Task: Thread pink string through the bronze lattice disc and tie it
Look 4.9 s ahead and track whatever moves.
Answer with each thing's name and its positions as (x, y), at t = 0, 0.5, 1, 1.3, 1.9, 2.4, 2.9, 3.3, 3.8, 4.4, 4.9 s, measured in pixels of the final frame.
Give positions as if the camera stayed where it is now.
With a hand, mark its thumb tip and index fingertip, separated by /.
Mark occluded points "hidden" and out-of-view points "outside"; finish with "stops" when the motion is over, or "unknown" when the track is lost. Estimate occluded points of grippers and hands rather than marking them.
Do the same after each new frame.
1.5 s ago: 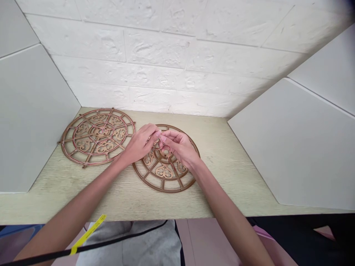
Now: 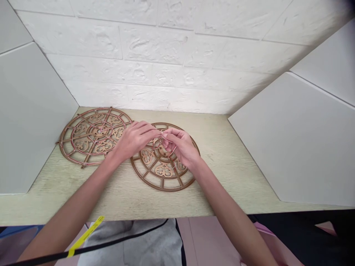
pink string: (168, 143) (168, 144) (167, 144) (161, 138) (158, 141) (158, 139) (157, 139) (157, 143) (158, 140) (158, 139) (162, 137)
left hand: (156, 136)/(158, 135) (155, 138)/(162, 136) (156, 137)/(163, 135) (156, 133)/(159, 133) (159, 133)/(157, 140) (160, 130)/(155, 138) (159, 128)/(156, 137) (160, 129)/(156, 138) (161, 130)/(155, 139) stops
right hand: (161, 134)/(163, 137) (161, 136)/(164, 139) (161, 137)/(164, 140) (160, 137)/(160, 140) (160, 140)/(158, 142) (160, 138)/(155, 138) (159, 136)/(155, 139) (158, 136)/(157, 141) (160, 139)/(158, 140) (162, 139)/(159, 143) (164, 132)/(163, 137)

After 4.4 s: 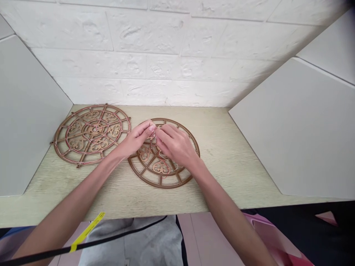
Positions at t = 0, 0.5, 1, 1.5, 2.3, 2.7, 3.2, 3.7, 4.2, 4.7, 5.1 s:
left hand: (157, 127)/(151, 136) (158, 127)/(158, 130) (156, 129)/(155, 134) (156, 131)/(152, 138) (156, 132)/(155, 133) (155, 132)/(154, 131) (153, 131)/(155, 132) (154, 131)/(158, 129) stops
right hand: (158, 136)/(155, 140) (160, 128)/(159, 134) (156, 132)/(157, 138) (158, 136)/(159, 141) (157, 126)/(160, 135) (158, 125)/(161, 134) (158, 126)/(161, 133) (161, 123)/(163, 131) stops

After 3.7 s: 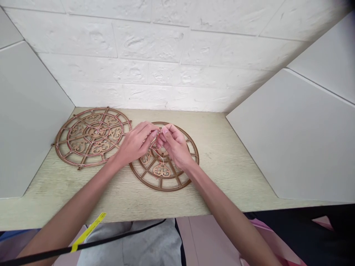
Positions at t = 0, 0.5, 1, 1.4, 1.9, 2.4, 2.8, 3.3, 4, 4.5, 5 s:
pink string: (157, 144) (158, 140) (158, 139) (158, 141) (158, 144) (161, 139) (154, 136) (147, 131) (164, 139) (166, 140) (160, 134)
left hand: (156, 134)/(159, 132) (157, 135)/(158, 132) (156, 136)/(160, 135) (158, 135)/(159, 132) (156, 136)/(161, 134) (156, 130)/(157, 129) (153, 123)/(150, 122) (143, 118)/(143, 121) (154, 127)/(157, 126) (156, 128)/(156, 133) (150, 125)/(149, 128)
right hand: (163, 127)/(164, 135) (161, 129)/(163, 136) (161, 129)/(163, 136) (162, 128)/(164, 136) (159, 129)/(162, 137) (170, 122)/(170, 132) (158, 128)/(155, 135) (155, 134)/(154, 133) (158, 134)/(157, 136) (159, 134)/(159, 136) (164, 129)/(155, 128)

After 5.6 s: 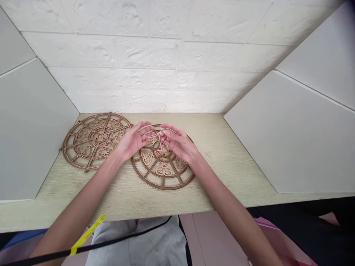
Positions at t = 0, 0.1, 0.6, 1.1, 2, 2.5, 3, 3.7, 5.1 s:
pink string: (159, 137) (161, 137) (169, 133) (165, 136) (154, 133) (154, 132) (157, 128) (154, 136) (173, 119)
left hand: (144, 122)/(150, 123) (146, 122)/(153, 124) (160, 132)/(162, 131) (165, 142)/(168, 140) (148, 127)/(150, 123) (154, 127)/(154, 114) (125, 111)/(135, 115) (142, 120)/(140, 134) (155, 146)/(148, 129)
right hand: (164, 133)/(161, 126) (166, 131)/(164, 125) (177, 123)/(178, 119) (164, 128)/(166, 123) (159, 133)/(159, 134) (154, 142)/(156, 139) (165, 139)/(167, 140) (181, 148)/(177, 151) (177, 116)/(179, 121)

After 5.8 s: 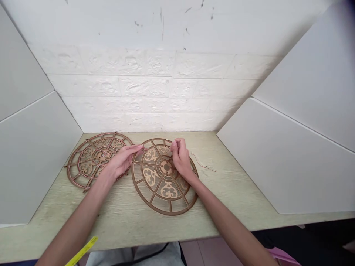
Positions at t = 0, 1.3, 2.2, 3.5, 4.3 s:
bronze lattice disc: (165, 174) (166, 163) (166, 164) (164, 162) (162, 156)
pink string: (170, 143) (165, 156) stops
left hand: (143, 149)/(144, 145) (152, 156)/(149, 142) (153, 157)/(149, 141) (152, 156)/(147, 141) (154, 153)/(145, 138)
right hand: (173, 143)/(172, 146) (160, 157)/(162, 160) (161, 157)/(163, 160) (162, 154)/(165, 159) (162, 153)/(166, 160)

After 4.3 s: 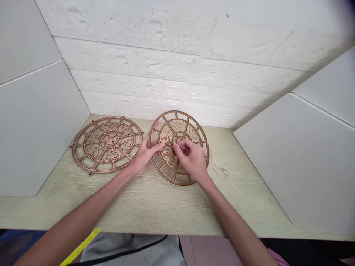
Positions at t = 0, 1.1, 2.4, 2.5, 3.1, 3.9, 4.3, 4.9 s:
pink string: (180, 146) (182, 146) (182, 147) (182, 147) (182, 146) (183, 143) (179, 146) (187, 150)
right hand: (175, 143)/(178, 152) (176, 144)/(179, 153) (176, 145)/(177, 151) (176, 145)/(177, 151) (174, 145)/(177, 150) (178, 144)/(178, 140) (182, 150)/(175, 149) (184, 159)/(191, 146)

